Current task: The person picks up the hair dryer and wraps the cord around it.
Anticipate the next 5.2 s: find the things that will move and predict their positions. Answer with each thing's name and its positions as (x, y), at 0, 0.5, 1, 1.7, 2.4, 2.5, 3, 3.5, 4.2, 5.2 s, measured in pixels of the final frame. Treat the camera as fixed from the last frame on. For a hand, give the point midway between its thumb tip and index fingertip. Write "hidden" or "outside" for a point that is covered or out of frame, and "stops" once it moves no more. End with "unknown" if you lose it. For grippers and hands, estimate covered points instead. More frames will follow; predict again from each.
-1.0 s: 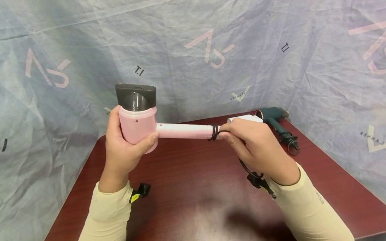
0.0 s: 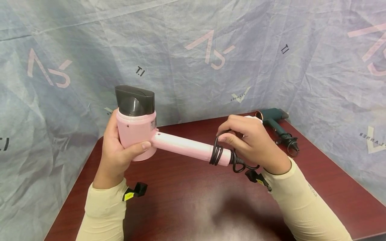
pink hair dryer with black cord: (159, 138) (157, 132) (146, 120) (150, 119) (166, 134) (167, 137) (165, 145) (164, 133) (158, 126) (156, 123)
left hand: (143, 125) (142, 120) (131, 111) (134, 113) (151, 122) (152, 123) (152, 128) (149, 119) (145, 115) (141, 115)
right hand: (218, 138) (208, 137) (199, 151) (218, 152) (226, 144) (227, 144) (228, 151) (227, 142) (221, 151) (216, 162)

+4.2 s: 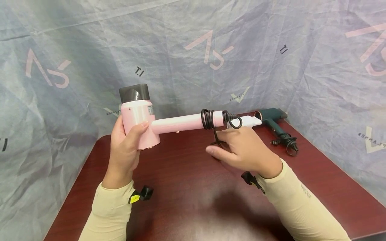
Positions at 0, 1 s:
right hand: (219, 151) (214, 161)

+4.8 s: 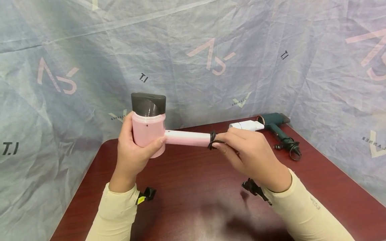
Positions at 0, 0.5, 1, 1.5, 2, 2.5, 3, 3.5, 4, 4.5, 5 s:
pink hair dryer with black cord: (168, 136) (171, 145) (170, 148) (164, 140) (155, 128) (153, 125) (164, 132) (169, 145) (166, 149) (161, 139) (152, 127)
left hand: (154, 125) (156, 130) (154, 132) (147, 127) (138, 119) (136, 118) (148, 122) (153, 131) (150, 134) (142, 126) (133, 119)
right hand: (214, 145) (221, 147) (220, 147) (213, 143) (205, 150) (206, 153) (217, 144) (219, 144) (219, 143) (212, 146) (203, 150)

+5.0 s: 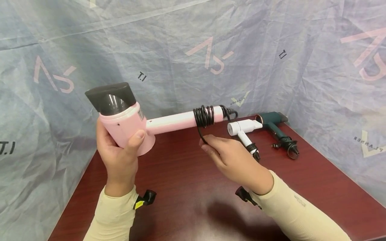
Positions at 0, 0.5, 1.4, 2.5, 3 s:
pink hair dryer with black cord: (150, 126) (156, 127) (168, 147) (161, 134) (162, 131)
left hand: (131, 118) (140, 118) (152, 132) (143, 121) (147, 120)
right hand: (202, 149) (209, 155) (219, 148) (207, 154) (230, 118)

